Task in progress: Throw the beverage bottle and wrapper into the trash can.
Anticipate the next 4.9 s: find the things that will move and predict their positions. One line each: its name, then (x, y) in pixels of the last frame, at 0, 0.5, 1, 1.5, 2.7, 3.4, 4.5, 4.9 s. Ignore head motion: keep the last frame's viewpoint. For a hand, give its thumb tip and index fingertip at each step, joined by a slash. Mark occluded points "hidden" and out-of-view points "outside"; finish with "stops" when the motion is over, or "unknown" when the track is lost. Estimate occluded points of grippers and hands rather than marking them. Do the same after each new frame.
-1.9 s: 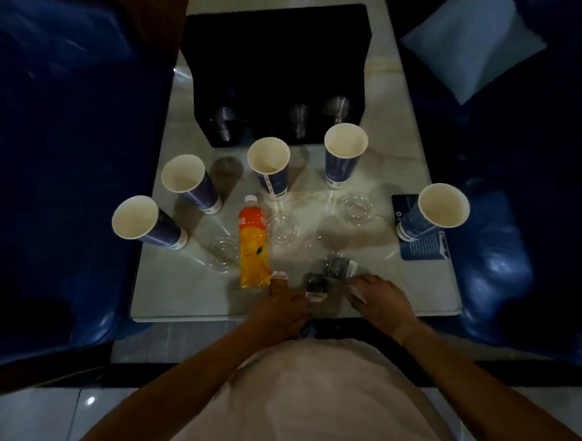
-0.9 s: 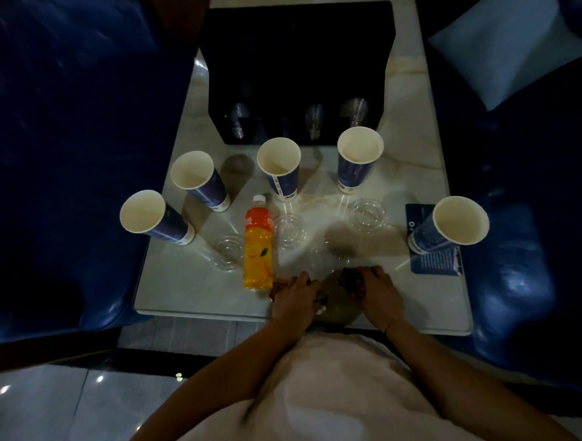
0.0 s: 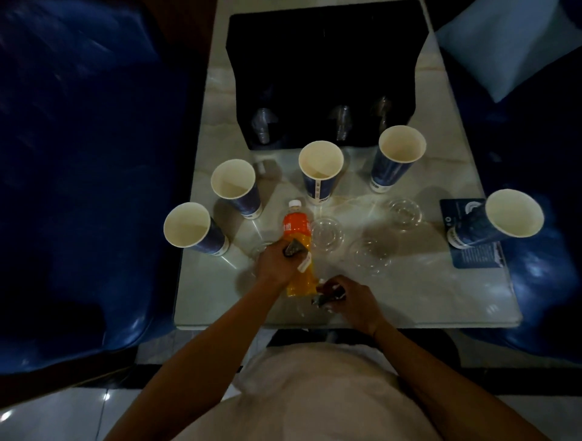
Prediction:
orange juice bottle: (297, 247) (296, 247) (296, 250) (337, 301) (412, 386) (408, 356) (417, 357) (417, 357)
crumpled brown and dark wrappers: (296, 252) (299, 255) (299, 258) (333, 312) (417, 382) (415, 354) hidden hidden
crumpled dark and white wrapper: (329, 296) (324, 294) (331, 294) (384, 336) (451, 432) (430, 374) hidden hidden
left hand: (306, 251)/(297, 247) (310, 257)/(282, 241) (309, 260)/(282, 244) (340, 318)/(329, 293) (426, 392)/(416, 383) (422, 357)/(407, 346) (448, 382)/(443, 377) (491, 431)/(485, 416)
right hand: (325, 307)/(328, 286) (326, 300)/(331, 282) (331, 299)/(337, 287) (382, 345)/(393, 334) (449, 435)/(455, 435) (432, 374)/(433, 377) (471, 415)/(469, 407) outside

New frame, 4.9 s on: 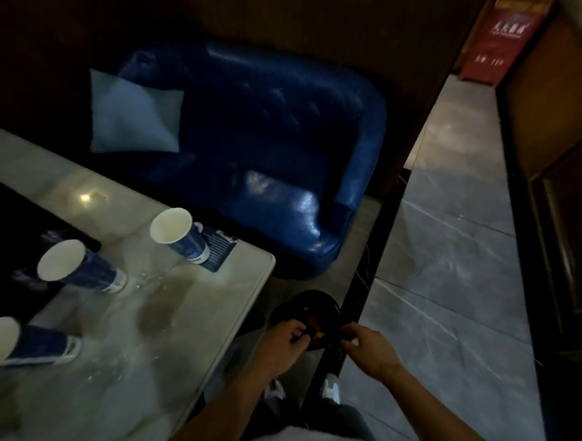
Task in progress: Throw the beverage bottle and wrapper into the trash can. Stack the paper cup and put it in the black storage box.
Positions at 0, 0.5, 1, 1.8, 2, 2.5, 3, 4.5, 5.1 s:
left hand: (309, 337)/(305, 331) (252, 393)/(252, 379) outside outside outside outside outside outside outside
right hand: (340, 339)/(338, 329) (331, 364)/(323, 357) (236, 390)/(233, 379) outside outside outside outside outside outside

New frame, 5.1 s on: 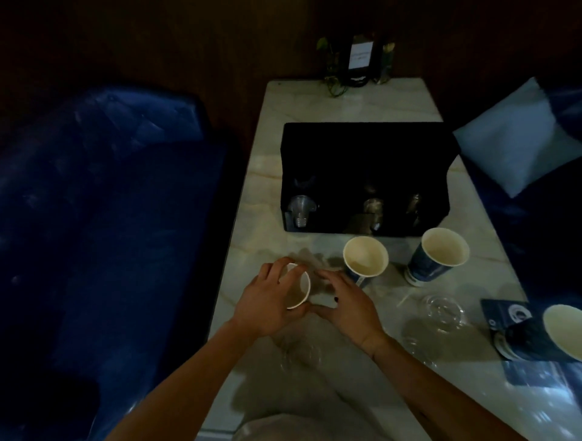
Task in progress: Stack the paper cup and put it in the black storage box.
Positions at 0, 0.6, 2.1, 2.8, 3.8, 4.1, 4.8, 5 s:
blue paper cup: (291, 286) (291, 286) (333, 258) (332, 261) (416, 185) (441, 221) (428, 257) (428, 256)
blue paper cup: hidden hidden hidden hidden (440, 202) (460, 240) hidden hidden
blue paper cup: (364, 260) (365, 260) (481, 216) (442, 246) (424, 256) (426, 264) hidden hidden
left hand: (309, 307)/(300, 267) (311, 306)/(303, 268) (346, 272)/(343, 233) (348, 281)/(342, 239) (433, 198)/(429, 152) (455, 241)/(458, 196) (448, 273)/(437, 238) (449, 281)/(439, 236)
right hand: (312, 307)/(319, 270) (348, 281)/(374, 236) (466, 230)/(501, 185) (428, 263)/(454, 226) (408, 278)/(436, 235) (407, 274)/(426, 238) (409, 280)/(430, 242) (432, 286)/(445, 250)

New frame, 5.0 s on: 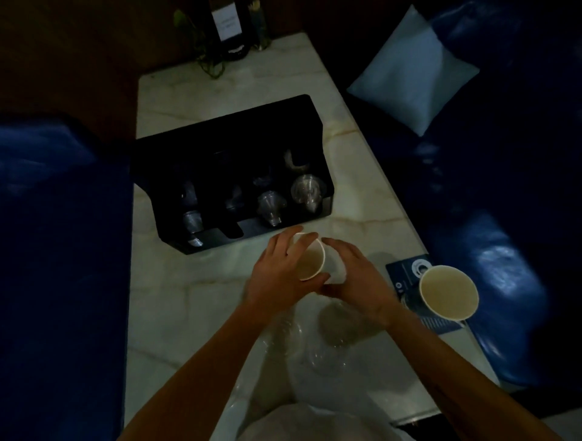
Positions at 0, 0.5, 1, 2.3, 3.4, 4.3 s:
blue paper cup: hidden hidden hidden hidden (259, 273) (129, 218)
blue paper cup: (442, 294) (437, 291) (411, 264) (289, 261) (301, 256) (139, 245)
left hand: (329, 277)/(312, 231) (324, 283)/(285, 225) (321, 281)/(292, 238) (308, 282)/(284, 246) (225, 296)/(212, 269) (100, 196)/(88, 165)
right hand: (316, 286)/(325, 241) (409, 314)/(427, 257) (390, 277)/(401, 224) (283, 282)/(277, 236) (287, 260)/(295, 226) (164, 262)/(168, 209)

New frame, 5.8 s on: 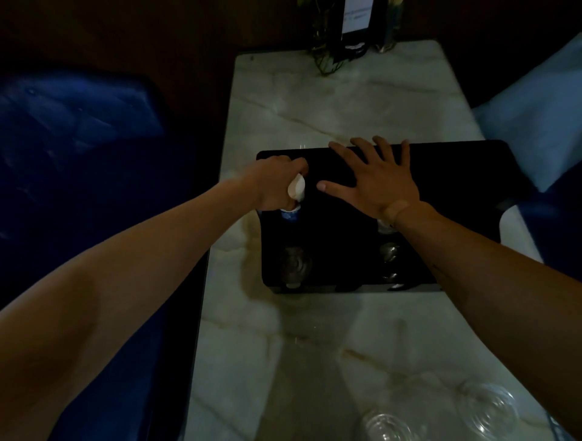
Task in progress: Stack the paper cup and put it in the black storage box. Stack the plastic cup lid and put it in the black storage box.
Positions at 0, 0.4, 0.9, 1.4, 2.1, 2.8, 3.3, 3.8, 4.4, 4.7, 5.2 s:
clear plastic cup lid: (386, 429) (386, 429) (386, 429) (386, 429) (391, 439) outside outside outside outside outside (390, 418)
clear plastic cup lid: (486, 408) (486, 408) (486, 408) (486, 408) (486, 408) (486, 408) (486, 408) (496, 411) (469, 405) (397, 419) outside
left hand: (294, 208)/(299, 175) (292, 211)/(298, 175) (299, 218)/(299, 169) (299, 440)/(289, 398) outside outside/(396, 440) outside/(496, 394) (492, 440)/(511, 399) outside/(471, 385) outside/(388, 393) outside/(351, 429)
right hand: (322, 182)/(335, 141) (321, 183)/(334, 141) (335, 198)/(347, 162) (382, 430)/(377, 385) outside outside outside outside outside outside outside/(400, 413)

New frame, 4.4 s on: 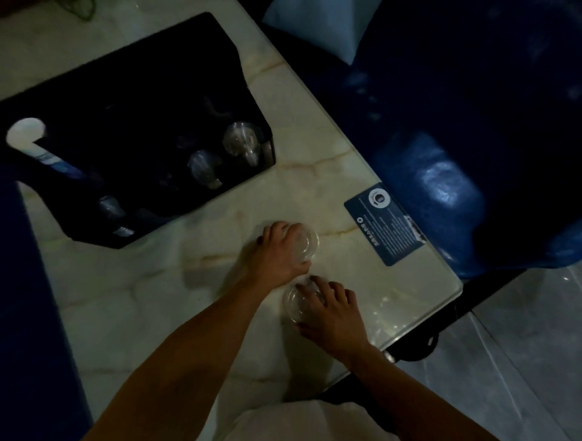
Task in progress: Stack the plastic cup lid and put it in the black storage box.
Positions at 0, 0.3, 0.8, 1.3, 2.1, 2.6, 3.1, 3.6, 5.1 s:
clear plastic cup lid: (300, 242) (250, 283) (226, 323) (260, 299) (261, 295) (260, 297) (261, 295) (258, 296) (84, 206)
clear plastic cup lid: (304, 302) (293, 307) (263, 288) hidden hidden hidden hidden hidden hidden
clear plastic cup lid: (301, 244) (252, 283) (229, 323) hidden hidden hidden hidden hidden hidden
left hand: (307, 267)/(296, 229) (266, 299)/(238, 269) (247, 337)/(213, 309) (276, 316)/(247, 286) (280, 314)/(251, 280) (278, 320)/(249, 293) (278, 317)/(251, 288) (271, 317)/(256, 288) (89, 234)/(80, 197)
right hand: (298, 333)/(302, 285) (281, 332)/(283, 288) (261, 328)/(252, 278) (309, 315)/(311, 268) (310, 315)/(311, 270) (311, 314)/(311, 269) (310, 314)/(311, 269) (306, 317)/(308, 266) (209, 268)/(206, 238)

